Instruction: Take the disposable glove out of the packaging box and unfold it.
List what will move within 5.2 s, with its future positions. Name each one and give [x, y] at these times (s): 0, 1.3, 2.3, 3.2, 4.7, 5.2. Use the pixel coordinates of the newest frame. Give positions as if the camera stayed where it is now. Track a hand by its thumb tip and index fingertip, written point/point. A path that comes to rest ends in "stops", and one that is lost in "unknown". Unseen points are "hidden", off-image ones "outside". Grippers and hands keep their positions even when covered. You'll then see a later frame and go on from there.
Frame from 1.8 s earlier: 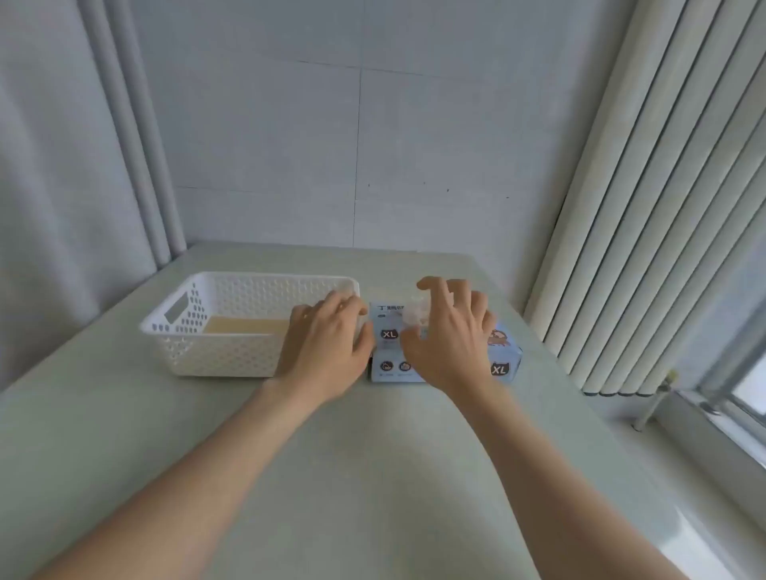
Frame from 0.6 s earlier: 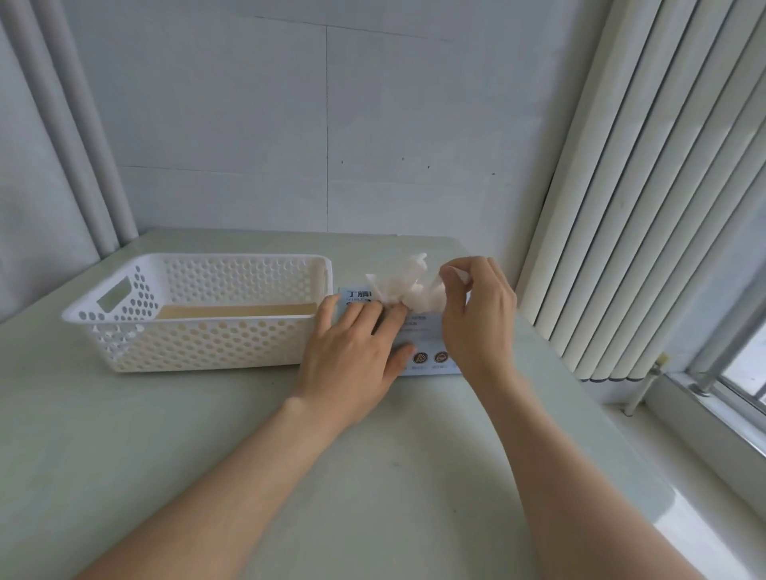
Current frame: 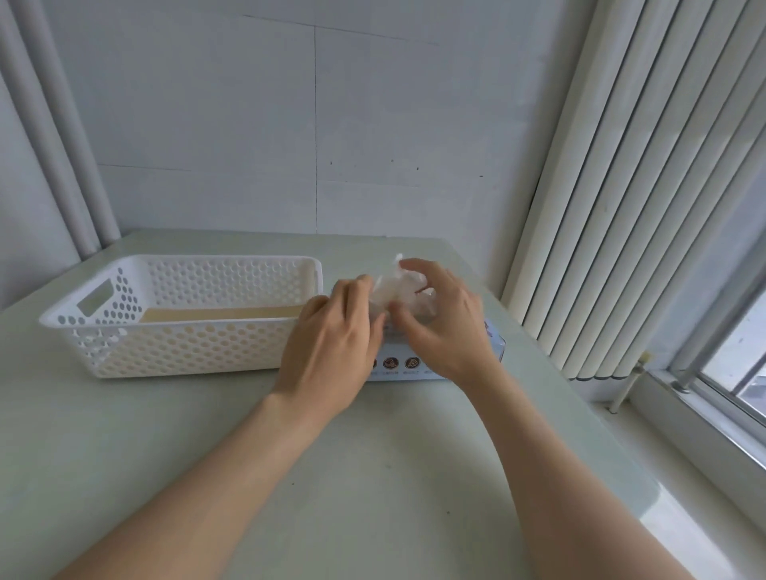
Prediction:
white disposable glove: [399, 289] [379, 277] [403, 290] [396, 292] [291, 305] [228, 253]
left hand: [375, 314]/[362, 287] [354, 239]/[358, 261] [407, 344]/[390, 296] [384, 292]/[380, 298] [312, 216]/[310, 229] [243, 207]/[242, 225]
right hand: [397, 303]/[396, 277] [375, 304]/[382, 265] [437, 289]/[422, 273] [407, 269]/[417, 311] [326, 254]/[329, 216] [286, 232]/[276, 229]

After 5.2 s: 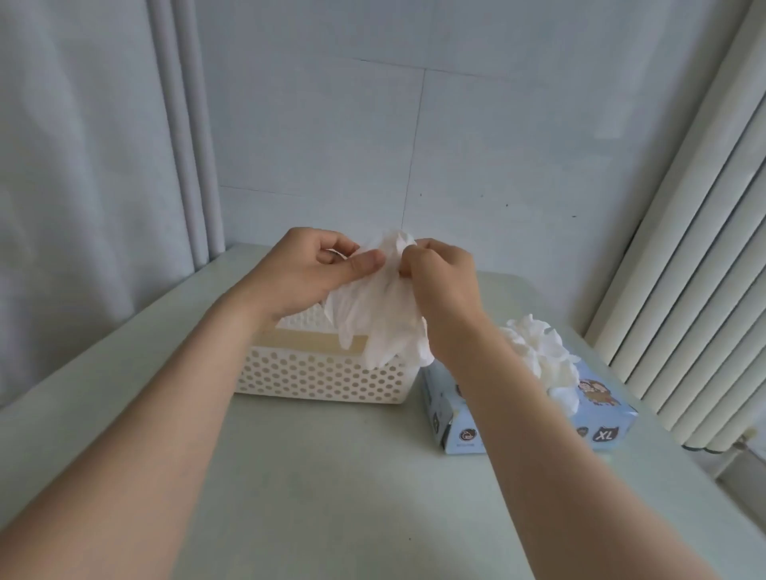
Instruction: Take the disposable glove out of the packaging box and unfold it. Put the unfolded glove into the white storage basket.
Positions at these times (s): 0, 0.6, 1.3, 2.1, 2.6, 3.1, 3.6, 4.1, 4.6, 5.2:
white disposable glove: [381, 301] [341, 279] [352, 273] [302, 333] [294, 333] [298, 333] [316, 344] stops
white disposable glove: hidden hidden hidden hidden hidden hidden [503, 365] [522, 361] [498, 343] [459, 310]
left hand: [383, 251]/[371, 265] [321, 231]/[292, 239] [323, 231]/[310, 256] [245, 303]/[263, 292] [260, 344]/[275, 340] [291, 314]/[290, 323] [469, 328]/[474, 321] [505, 342]/[498, 355] [467, 298]/[475, 320] [417, 250]/[430, 268]
right hand: [413, 275]/[409, 274] [381, 260]/[382, 268] [391, 255]/[399, 267] [366, 304]/[363, 294] [348, 356]/[328, 370] [330, 342]/[333, 357] [533, 318]/[498, 313] [515, 362]/[506, 323] [514, 361]/[506, 317] [500, 364]/[494, 332]

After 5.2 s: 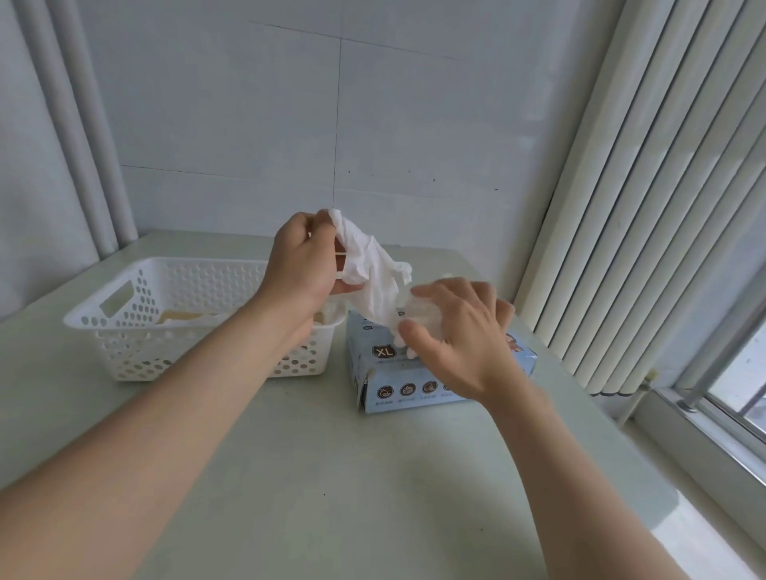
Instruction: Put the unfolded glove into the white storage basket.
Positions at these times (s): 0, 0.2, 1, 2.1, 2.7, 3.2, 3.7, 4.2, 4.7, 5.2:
white disposable glove: [371, 273] [358, 270] [294, 247] [268, 255] [264, 237] [227, 288] [212, 311] [206, 311] [235, 311] [235, 311]
left hand: [323, 214]/[341, 233] [329, 201]/[343, 228] [302, 227]/[299, 237] [260, 211]/[258, 205] [235, 171]/[236, 184] [201, 243]/[182, 253] [161, 292]/[153, 265] [189, 320]/[187, 324] [260, 259]/[270, 265] [420, 304]/[418, 315]
right hand: [408, 320]/[409, 293] [383, 287]/[407, 241] [341, 193]/[335, 225] [302, 238]/[312, 245] [319, 215]/[318, 226] [266, 262]/[270, 270] [290, 284]/[281, 276] [285, 319]/[259, 340] [324, 264]/[291, 269] [459, 277]/[434, 283]

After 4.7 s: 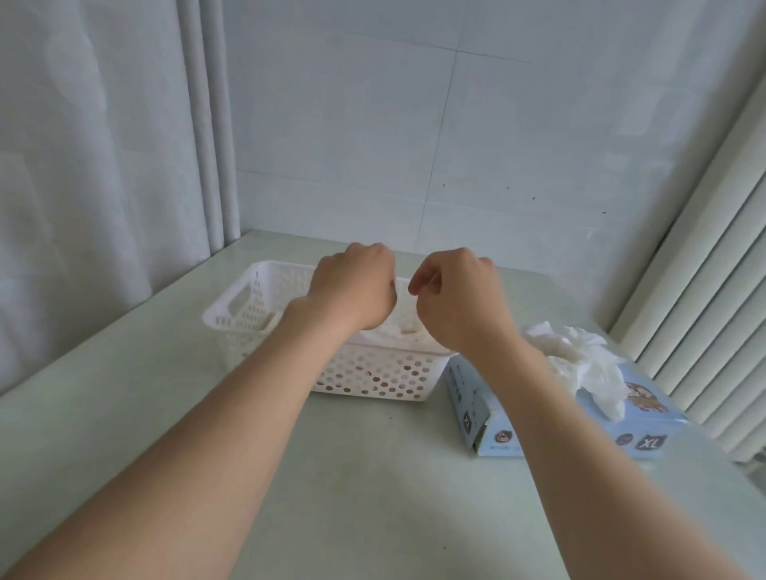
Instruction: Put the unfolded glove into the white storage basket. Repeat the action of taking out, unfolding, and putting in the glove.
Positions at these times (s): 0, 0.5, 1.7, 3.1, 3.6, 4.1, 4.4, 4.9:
white disposable glove: hidden [564, 373] [564, 357] [555, 317] [515, 300] [486, 295] [457, 271] [432, 271]
left hand: [377, 275]/[383, 282] [563, 347]/[556, 359] [548, 349]/[556, 329] [512, 300]/[552, 257] [505, 284]/[519, 237] [465, 255]/[511, 233] [432, 229]/[481, 218] [372, 202]/[376, 219]
right hand: [447, 288]/[412, 290] [611, 321]/[574, 323] [604, 308]/[586, 312] [540, 360]/[572, 299] [540, 349]/[555, 366] [511, 283]/[552, 248] [496, 248]/[504, 267] [459, 252]/[494, 255]

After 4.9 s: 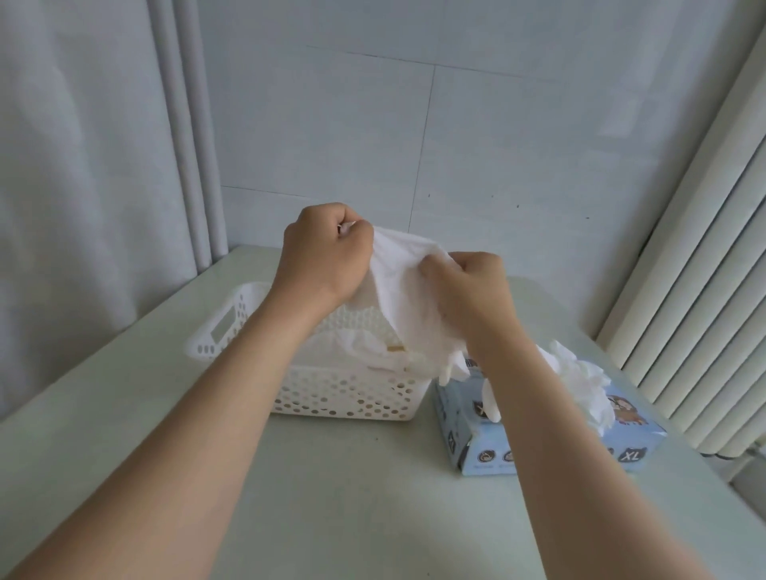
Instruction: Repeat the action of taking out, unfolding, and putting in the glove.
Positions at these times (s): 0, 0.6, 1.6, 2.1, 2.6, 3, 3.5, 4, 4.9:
white disposable glove: [409, 293] [317, 337] [307, 342] [316, 346] [321, 341] [320, 349] [336, 351] [361, 386] [361, 386]
left hand: [348, 228]/[353, 243] [271, 319]/[286, 313] [272, 360]/[283, 351] [266, 358]/[278, 349] [310, 370]/[317, 347] [299, 372]/[325, 341] [339, 366]/[325, 342] [377, 311]/[384, 325] [517, 355]/[505, 369]
right hand: [436, 273]/[469, 277] [365, 330]/[380, 326] [340, 333]/[373, 340] [403, 317]/[390, 315] [315, 357]/[379, 350] [368, 342]/[370, 342] [407, 328]/[389, 334] [413, 303]/[400, 310] [543, 358]/[539, 352]

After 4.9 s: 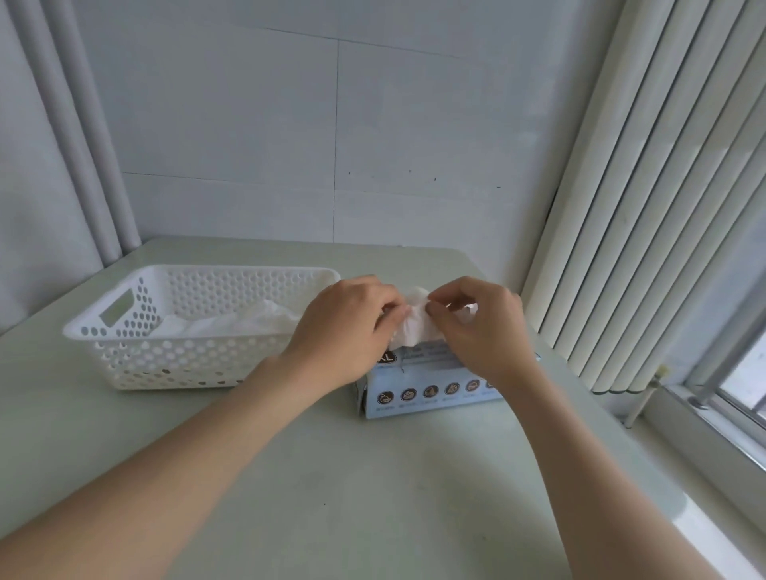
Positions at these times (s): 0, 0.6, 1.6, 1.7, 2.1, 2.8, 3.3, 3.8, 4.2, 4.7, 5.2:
white disposable glove: [415, 321] [419, 311] [371, 319] [381, 306] [399, 301] [371, 261] [298, 279] [235, 308] [236, 320] [237, 320] [251, 322]
left hand: [406, 303]/[399, 318] [422, 299]/[421, 290] [387, 238]/[378, 280] [391, 263]/[400, 271] [375, 266]/[375, 253] [323, 195]/[321, 222] [252, 203]/[257, 223] [191, 294]/[184, 274] [152, 302]/[177, 290] [227, 339]/[225, 317] [245, 290]/[257, 293]
right hand: [435, 306]/[431, 301] [450, 270]/[444, 274] [381, 295]/[397, 254] [390, 284]/[406, 251] [440, 273]/[430, 263] [440, 213]/[421, 230] [333, 233]/[337, 246] [261, 273]/[277, 279] [280, 277]/[273, 265] [257, 311]/[258, 313] [284, 277]/[268, 287]

